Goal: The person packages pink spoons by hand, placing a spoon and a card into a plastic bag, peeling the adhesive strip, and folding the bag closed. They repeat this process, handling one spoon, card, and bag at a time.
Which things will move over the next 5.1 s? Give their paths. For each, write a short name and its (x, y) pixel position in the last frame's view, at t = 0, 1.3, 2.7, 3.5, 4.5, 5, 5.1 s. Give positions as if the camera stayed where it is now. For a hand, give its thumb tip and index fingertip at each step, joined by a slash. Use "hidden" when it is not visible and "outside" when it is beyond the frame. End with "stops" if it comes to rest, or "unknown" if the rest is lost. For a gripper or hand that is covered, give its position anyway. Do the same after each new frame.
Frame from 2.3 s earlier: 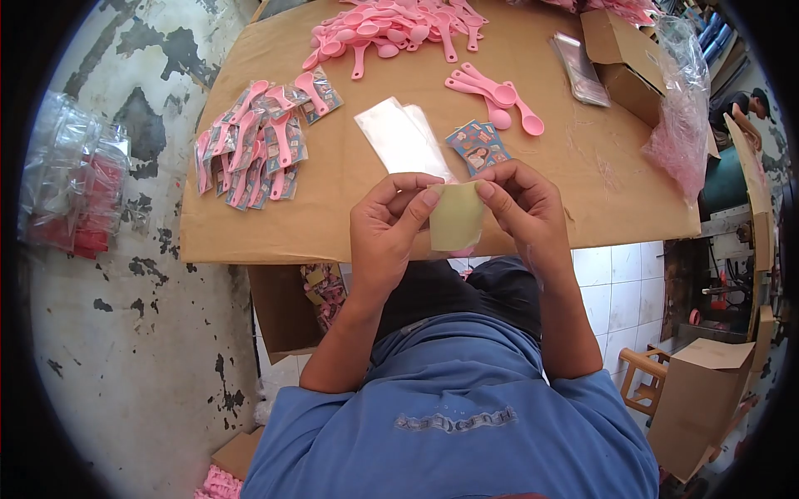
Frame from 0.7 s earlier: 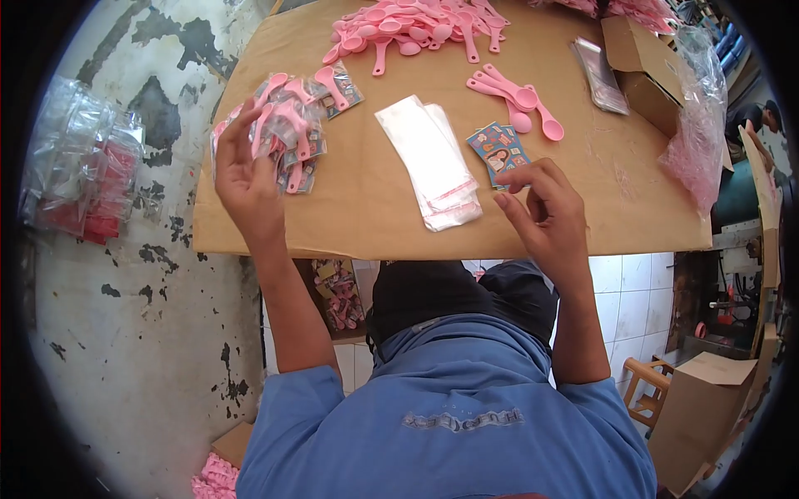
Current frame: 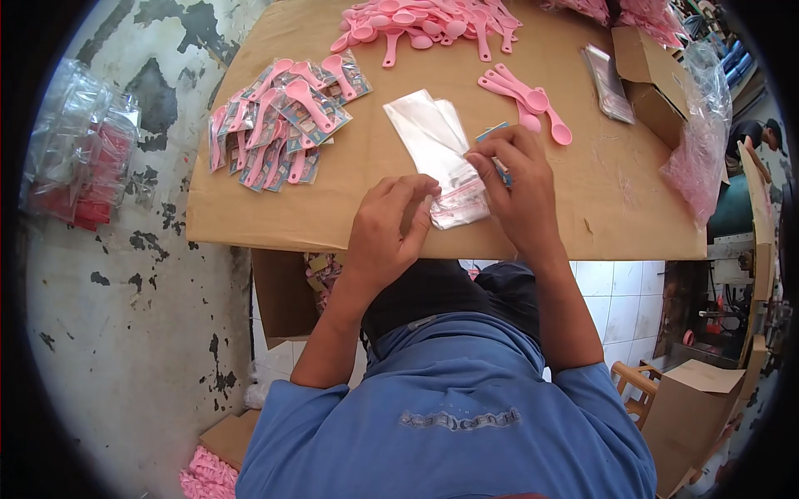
clear plastic bag: (432, 152) (416, 172) (459, 210) (379, 196) (358, 167) (408, 184) (402, 180)
blue printed card: (497, 137) (496, 179) (441, 195) (376, 190) (351, 168) (397, 171) (393, 173)
pink plastic spoon: (554, 121) (554, 121) (554, 121) (554, 121) (513, 183) (437, 200) (450, 190)
left hand: (427, 203)/(428, 186) (404, 153)/(409, 132) (440, 169)/(424, 111) (343, 150)/(359, 133) (309, 148)/(329, 127) (355, 151)/(381, 128) (357, 150)/(379, 126)
right hand: (476, 162)/(477, 156) (522, 182)/(513, 184) (464, 214)/(476, 217) (565, 102)/(561, 90) (564, 174)/(560, 166) (493, 215)/(495, 210) (503, 208)/(506, 203)

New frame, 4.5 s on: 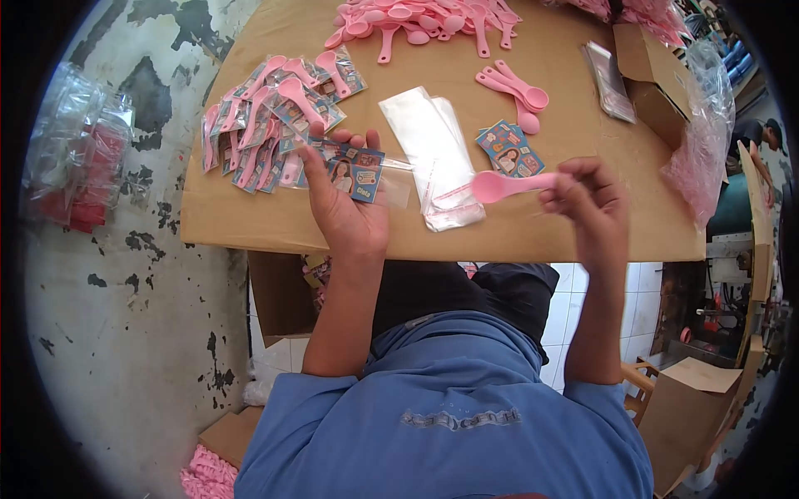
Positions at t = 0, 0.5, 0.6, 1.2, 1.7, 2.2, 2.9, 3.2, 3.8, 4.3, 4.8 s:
clear plastic bag: (350, 172) (398, 186) (393, 182) (432, 196) (432, 200) (484, 203) (481, 244) (488, 247) (475, 237) (493, 246) (481, 240)
blue printed card: (343, 171) (391, 173) (387, 176) (426, 194) (423, 188) (484, 205) (480, 246) (488, 251) (474, 242) (492, 250) (481, 244)
pink plastic spoon: (512, 185) (432, 202) (446, 191) (419, 176) (415, 172) (477, 197) hidden hidden hidden hidden (476, 212)
left hand: (300, 150)/(321, 128) (348, 154)/(375, 129) (349, 153)/(373, 127) (409, 156)/(435, 140) (399, 148)/(433, 131) (422, 158)/(455, 142) (491, 223)/(477, 158) (497, 232)/(489, 165) (488, 217)/(469, 150) (497, 231)/(485, 162) (495, 220)/(477, 158)
right hand: (565, 177)/(561, 168) (490, 220)/(492, 214) (501, 213)/(504, 207) (465, 218)/(485, 198) (525, 223)/(528, 202) (496, 225)/(495, 184) (505, 177)/(511, 155) (516, 176)/(520, 160) (641, 164)/(638, 146) (518, 171)/(524, 157) (656, 145)/(662, 139)

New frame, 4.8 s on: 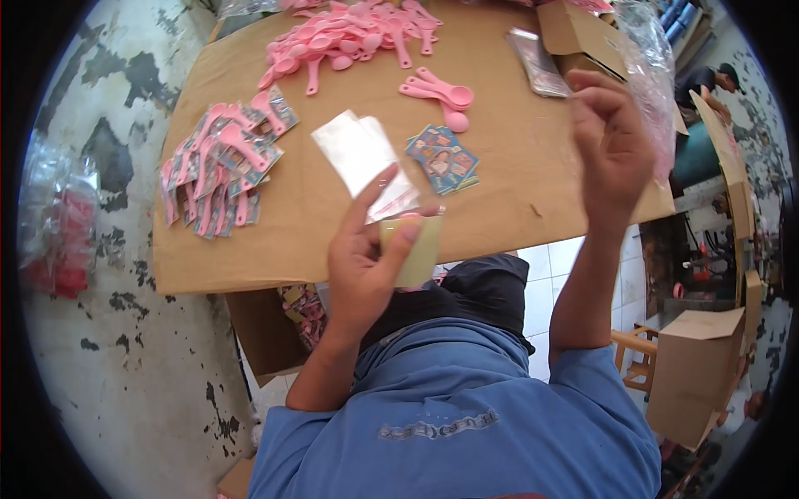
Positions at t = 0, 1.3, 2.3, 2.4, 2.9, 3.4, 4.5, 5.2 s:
clear plastic bag: (413, 245) (421, 217) (437, 232) (439, 235) (431, 232) (425, 211) (233, 138) (233, 138)
blue printed card: (413, 248) (421, 217) (437, 232) (439, 235) (431, 232) (425, 214) (233, 140) (233, 140)
pink plastic spoon: (409, 218) (412, 188) hidden hidden hidden (414, 176) (232, 134) (232, 134)
clear plastic bag: hidden (358, 152) (358, 152) (358, 152) (358, 152) (358, 152) (358, 152) (353, 169)
left hand: (420, 223)/(396, 168) (433, 192)/(425, 170) (403, 215)/(409, 205) (407, 216)/(411, 207) (405, 205)/(395, 176) (416, 224)/(410, 187) (263, 182)/(262, 158) (336, 215)/(339, 196)
right hand: (574, 110)/(579, 102) (541, 153)/(532, 141) (475, 194)/(463, 201) (481, 199)/(471, 206) (458, 201)/(458, 161) (441, 214)/(442, 171) (542, 471)/outside (391, 207)/(393, 198)

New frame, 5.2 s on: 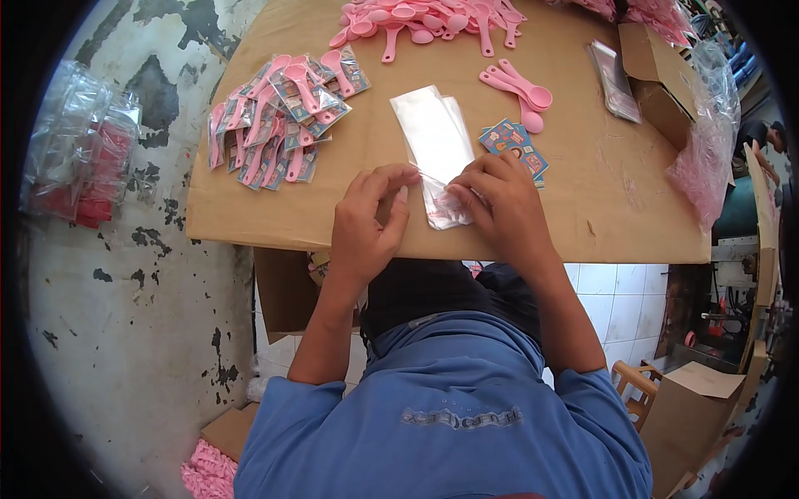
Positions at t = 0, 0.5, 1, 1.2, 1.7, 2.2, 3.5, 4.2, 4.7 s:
clear plastic bag: (427, 147) (433, 185) (409, 178) (408, 172) (415, 171) (444, 179) (454, 200) (395, 195) (379, 178)
blue printed card: (514, 146) (514, 146) (512, 151) (511, 148) (482, 183) (475, 188) (435, 184) (389, 188) (375, 176)
pink plastic spoon: (529, 87) (529, 87) (529, 87) (529, 87) (529, 87) (529, 87) (529, 87) (511, 70) (562, 87)
left hand: (400, 191)/(408, 172) (422, 182)/(438, 190) (414, 169)/(419, 152) (410, 165)/(415, 149) (424, 161)/(428, 145) (450, 172)/(450, 153) (449, 166)/(454, 124) (358, 156)/(390, 138) (340, 152)/(368, 129)
right hand: (458, 195)/(462, 186) (449, 240)/(455, 226) (527, 152)/(543, 153) (540, 149)/(546, 144) (507, 190)/(499, 186) (510, 200)/(508, 192) (466, 205)/(494, 201) (498, 73)/(497, 55) (546, 59)/(553, 57)

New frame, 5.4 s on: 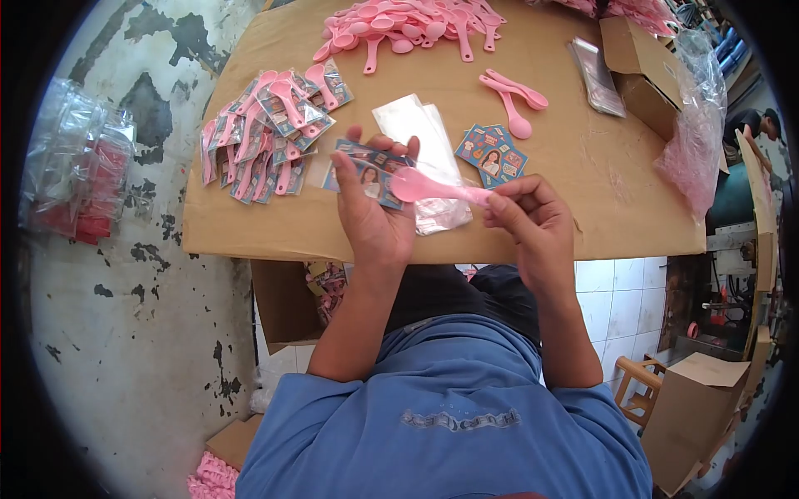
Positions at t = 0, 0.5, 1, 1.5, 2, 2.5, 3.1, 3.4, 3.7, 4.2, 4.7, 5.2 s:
clear plastic bag: (377, 177) (415, 197) (432, 221) (468, 216) (456, 235) (471, 238) (455, 227) (464, 231) (475, 240) (469, 226) (355, 169) (267, 104)
blue printed card: (371, 173) (410, 192) (418, 198) (467, 223) (456, 240) (471, 243) (455, 228) (464, 233) (475, 241) (469, 226) (355, 171) (268, 104)
pink plastic spoon: (434, 190) (401, 183) (412, 188) (471, 182) hidden hidden (455, 193) (461, 198) (470, 205) (464, 195) (342, 172) (261, 106)
left hand: (328, 157)/(359, 131) (382, 162)/(417, 145) (400, 154)/(443, 142) (451, 186)/(464, 158) (466, 215)/(448, 157) (479, 226)/(468, 174) (448, 201)/(456, 182) (444, 204)/(449, 183) (440, 214)/(448, 210) (457, 220)/(450, 187) (354, 185)/(338, 159) (307, 173)/(303, 136)
right hand: (499, 197)/(501, 191) (449, 223)/(472, 189) (484, 214)/(464, 192) (475, 212)/(491, 147) (476, 172)/(476, 150) (535, 146)/(539, 137) (482, 197)/(472, 188) (492, 197)/(481, 188) (505, 213)/(495, 212) (489, 204)/(495, 174) (482, 200)/(493, 191) (450, 201)/(453, 187)

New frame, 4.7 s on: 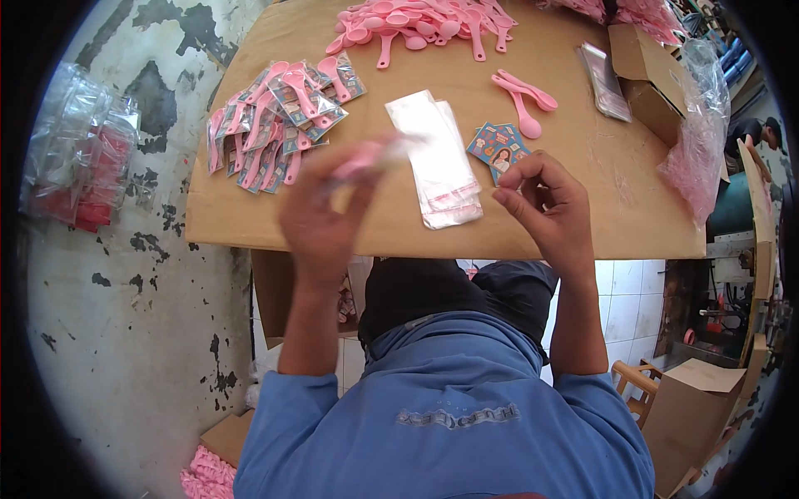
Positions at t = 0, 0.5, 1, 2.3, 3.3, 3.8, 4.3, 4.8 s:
clear plastic bag: (372, 158) (281, 92) stops
blue printed card: (372, 161) (283, 92) stops
pink plastic spoon: (360, 161) (276, 93) stops
clear plastic bag: (428, 150) (428, 150) (418, 152) (410, 167) (439, 170) (436, 213) (410, 188) (381, 202)
blue printed card: (498, 148) (498, 148) (498, 148) (473, 176) (444, 181) (427, 193) (406, 184) (382, 195)
left hand: (371, 174)/(358, 147) (321, 161)/(319, 124) (421, 175)/(433, 192) (421, 166)/(423, 150) (447, 187)/(431, 133) (425, 173)/(409, 110) (397, 148)/(413, 128) (360, 158)/(379, 144)
right hand: (496, 195)/(507, 186) (462, 196)/(466, 182) (458, 202)/(464, 196) (492, 187)/(485, 187) (477, 189)/(471, 181) (457, 210)/(470, 208) (463, 223)/(469, 208) (519, 75)/(515, 60)

